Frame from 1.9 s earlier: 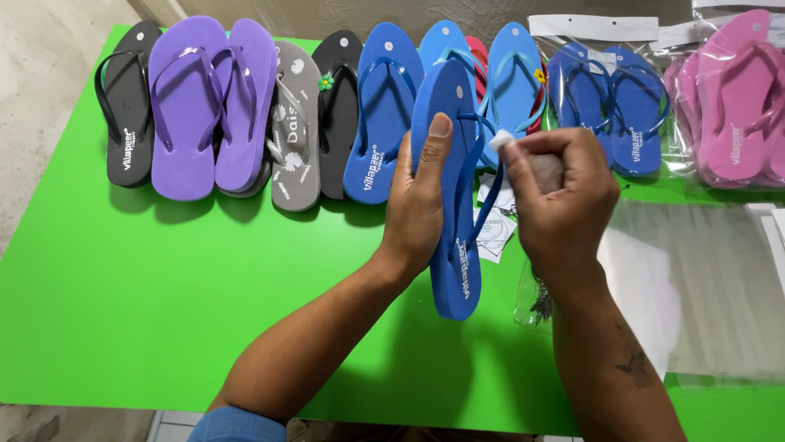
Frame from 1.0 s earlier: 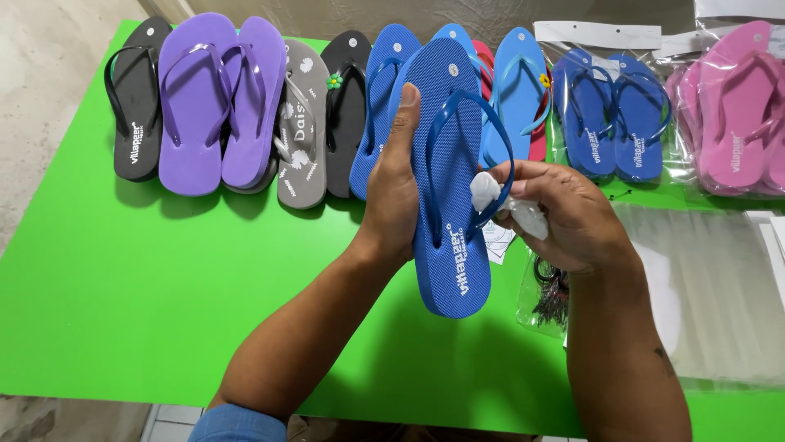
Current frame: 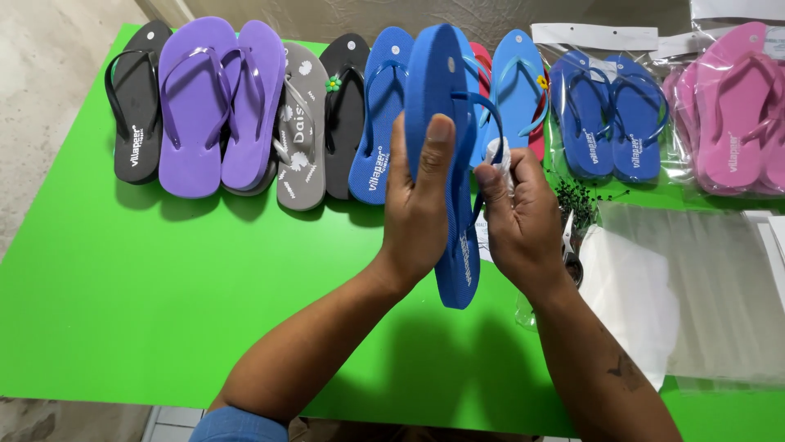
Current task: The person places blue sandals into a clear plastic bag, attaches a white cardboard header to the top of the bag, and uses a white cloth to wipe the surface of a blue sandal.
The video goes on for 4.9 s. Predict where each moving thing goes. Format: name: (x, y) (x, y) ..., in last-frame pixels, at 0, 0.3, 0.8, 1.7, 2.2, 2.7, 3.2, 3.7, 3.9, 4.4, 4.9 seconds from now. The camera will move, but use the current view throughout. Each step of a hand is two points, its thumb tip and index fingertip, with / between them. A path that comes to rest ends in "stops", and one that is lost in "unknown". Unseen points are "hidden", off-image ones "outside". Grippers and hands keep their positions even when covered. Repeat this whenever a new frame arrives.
blue flip-flop sandal: (451, 166) (478, 190) (494, 185) (434, 169) (486, 172) (449, 170) (419, 158) (409, 142) (403, 141) (439, 149) (472, 170)
crumpled white cloth: (499, 162) (531, 144) (560, 145) (488, 218) (534, 194) (502, 208) (457, 224) (460, 197) (454, 209) (473, 217) (542, 195)
left hand: (442, 133)/(428, 102) (513, 143)/(493, 114) (503, 158)/(495, 109) (413, 114)/(414, 92) (501, 182)/(474, 105) (434, 136)/(432, 102) (396, 102)/(396, 77) (398, 115)/(377, 72) (394, 119)/(372, 75) (456, 149)/(411, 91) (497, 168)/(469, 109)
right hand: (484, 167)/(482, 172) (523, 153)/(532, 152) (555, 136)/(552, 133) (453, 210)/(448, 195) (530, 170)/(509, 167) (509, 174)/(479, 178) (460, 199)/(429, 195) (461, 192)/(456, 196) (435, 202)/(441, 193) (447, 202)/(465, 182) (512, 159)/(567, 131)

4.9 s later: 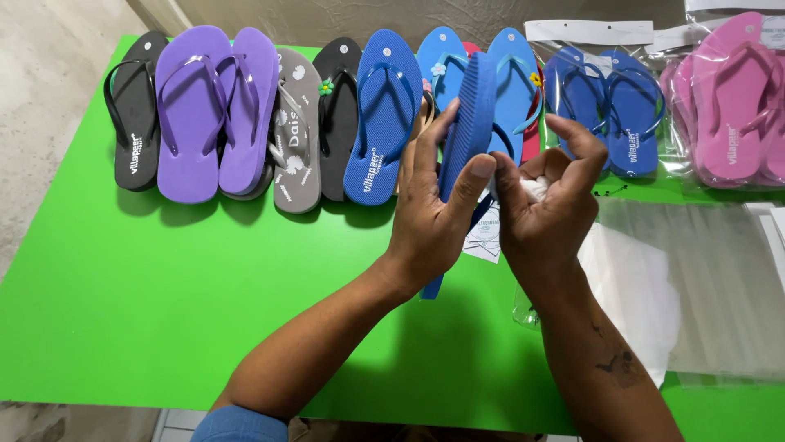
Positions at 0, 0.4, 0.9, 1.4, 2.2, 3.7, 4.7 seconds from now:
blue flip-flop sandal: (459, 166) (492, 185) (460, 193) (439, 181) (394, 146) (439, 179) (400, 152)
crumpled white cloth: (530, 189) (527, 197) (523, 207) (497, 225) (487, 196) (530, 174) (446, 202)
left hand: (482, 163)/(455, 106) (510, 184)/(497, 129) (452, 125)/(484, 105) (405, 107)/(453, 101) (323, 91)/(375, 65) (393, 114)/(446, 122) (362, 143)/(365, 117)
right hand: (499, 155)/(553, 125) (539, 132)/(504, 163) (527, 129)/(494, 173) (514, 143)/(484, 196) (460, 176)/(459, 176) (532, 142)/(539, 129) (428, 207)/(432, 173)

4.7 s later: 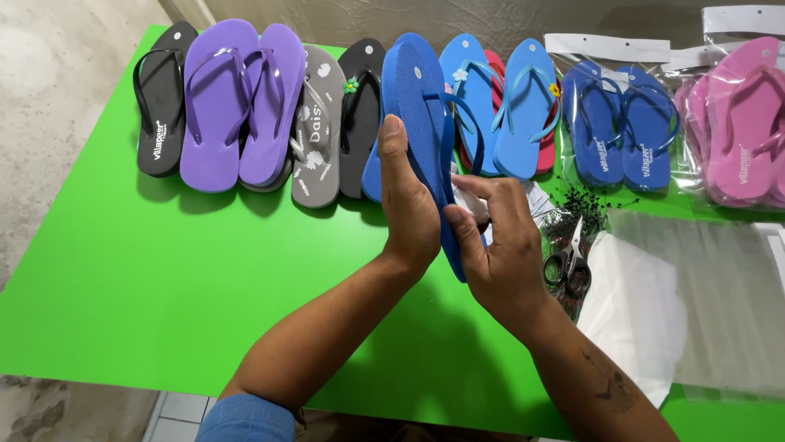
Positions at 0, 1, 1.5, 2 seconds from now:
blue flip-flop sandal: (426, 153) (470, 155) (459, 150) (527, 182)
crumpled white cloth: (471, 204) (515, 206) (515, 208) (603, 160)
left hand: (391, 142)/(392, 118) (492, 163)/(453, 100) (481, 152)/(433, 92) (532, 192)/(538, 137)
right hand: (454, 207)/(458, 175) (487, 189)/(486, 184) (496, 190)/(511, 177) (594, 147)/(589, 147)

